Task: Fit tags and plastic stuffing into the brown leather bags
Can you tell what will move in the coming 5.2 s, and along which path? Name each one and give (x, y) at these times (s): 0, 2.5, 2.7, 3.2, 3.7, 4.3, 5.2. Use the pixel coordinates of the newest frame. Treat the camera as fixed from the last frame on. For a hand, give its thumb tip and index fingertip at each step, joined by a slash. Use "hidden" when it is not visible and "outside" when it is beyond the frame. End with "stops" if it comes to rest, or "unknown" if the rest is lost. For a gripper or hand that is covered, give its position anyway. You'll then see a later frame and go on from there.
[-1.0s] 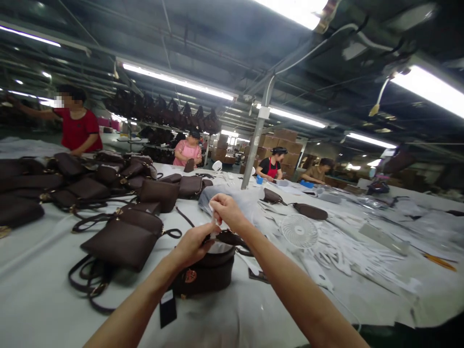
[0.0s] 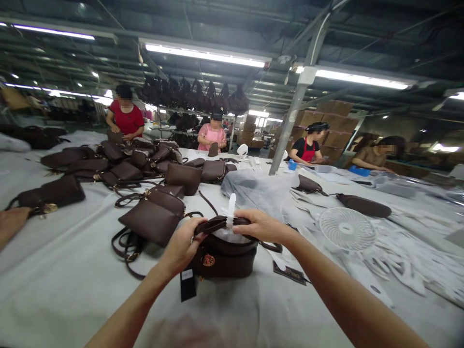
brown leather bag: (226, 254) (215, 243) (228, 241) (230, 244) (230, 247) (229, 248) (239, 253)
left hand: (204, 234)/(208, 223) (230, 263)/(227, 271) (223, 255)/(225, 246) (231, 236)/(223, 242) unknown

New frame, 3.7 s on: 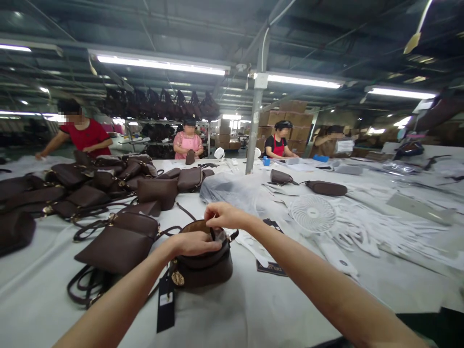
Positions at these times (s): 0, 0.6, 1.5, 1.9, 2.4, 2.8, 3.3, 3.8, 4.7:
brown leather bag: (205, 261) (206, 262) (215, 265) (217, 268) (217, 275) (219, 278) (213, 283) (208, 310) (225, 280)
right hand: (213, 225)/(208, 223) (216, 240)/(211, 226) (225, 230)/(223, 219) (231, 257)/(229, 251) (234, 261)/(237, 254) (234, 266)/(238, 243) (223, 277)/(225, 268) (223, 295)/(225, 291) (260, 257)/(248, 239)

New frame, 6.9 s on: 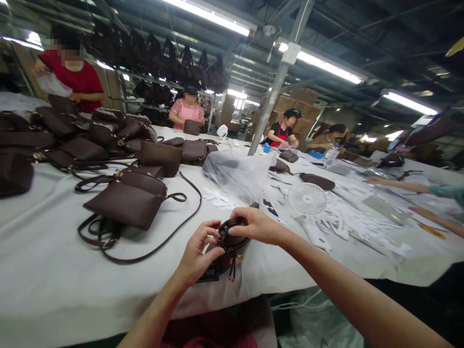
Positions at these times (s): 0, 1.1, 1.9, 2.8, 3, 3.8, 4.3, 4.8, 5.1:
brown leather bag: (231, 244) (233, 249) (231, 249) (233, 249) (230, 246) (230, 239) (235, 240) (238, 237) (240, 237)
left hand: (218, 246)/(218, 239) (220, 235)/(223, 237) (215, 232)/(218, 236) (213, 237)/(227, 234) (211, 241)/(227, 228) (217, 234)/(225, 228) (220, 237)/(227, 230) (233, 234)/(230, 232) (227, 236)/(231, 230)
right hand: (230, 231)/(233, 229) (231, 233)/(234, 236) (228, 231)/(228, 234) (228, 230)/(228, 235) (230, 229)/(227, 235) (228, 227)/(225, 233) (233, 224)/(231, 229) (236, 223)/(239, 228) (236, 221)/(238, 221)

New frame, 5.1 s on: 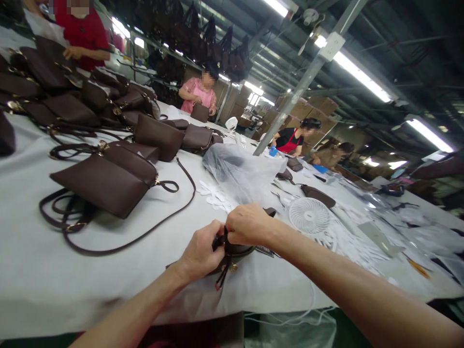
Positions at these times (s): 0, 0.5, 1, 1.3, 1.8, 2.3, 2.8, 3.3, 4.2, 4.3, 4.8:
brown leather bag: (232, 251) (232, 248) (240, 253) (242, 255) (247, 251) (245, 255) (245, 260) (250, 252) (242, 260) (233, 259) (211, 261)
left hand: (217, 246)/(222, 240) (217, 237)/(223, 234) (226, 253)/(236, 249) (235, 260)/(234, 262) (239, 270)/(238, 274) (244, 270)/(245, 274) (236, 262)/(244, 260) (237, 249)/(250, 245) (228, 244)/(237, 240) (223, 246)/(230, 229) (211, 250)/(212, 215)
right hand: (231, 231)/(232, 231) (243, 216)/(244, 215) (253, 236)/(253, 239) (249, 243)/(250, 242) (247, 241)/(246, 243) (250, 244)/(251, 251) (246, 255)/(254, 251) (272, 236)/(273, 237) (254, 231)/(259, 245) (244, 231)/(249, 247) (211, 241)/(224, 258)

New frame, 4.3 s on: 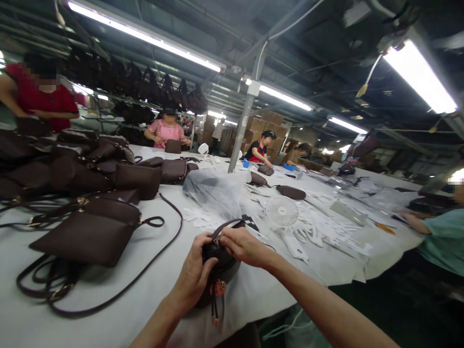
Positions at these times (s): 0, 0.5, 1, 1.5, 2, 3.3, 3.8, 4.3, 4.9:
brown leather bag: (219, 266) (200, 273) (194, 285) (195, 288) (209, 278) (213, 279) (207, 281) (202, 280) (207, 280)
left hand: (210, 259)/(212, 242) (200, 266)/(195, 235) (195, 283)/(201, 263) (187, 280)/(201, 269) (194, 262)/(199, 246) (194, 267)/(199, 244) (184, 260)/(196, 248) (189, 269)/(199, 253) (199, 270)/(205, 258)
right hand: (222, 240)/(229, 251) (195, 254)/(209, 266) (189, 260)/(203, 267) (192, 255)/(198, 267) (220, 262)/(214, 243) (216, 256)/(212, 248) (214, 257)/(211, 248) (211, 261)/(212, 261) (203, 263)/(207, 266)

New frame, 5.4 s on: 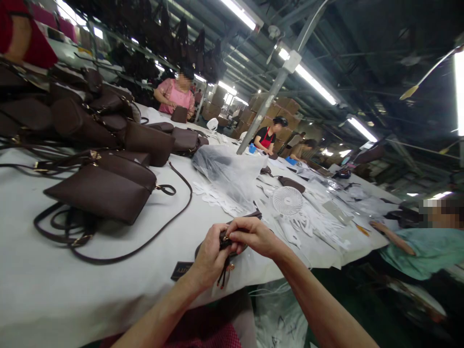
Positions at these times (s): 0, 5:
left hand: (231, 244)/(232, 232) (231, 327)/(225, 340)

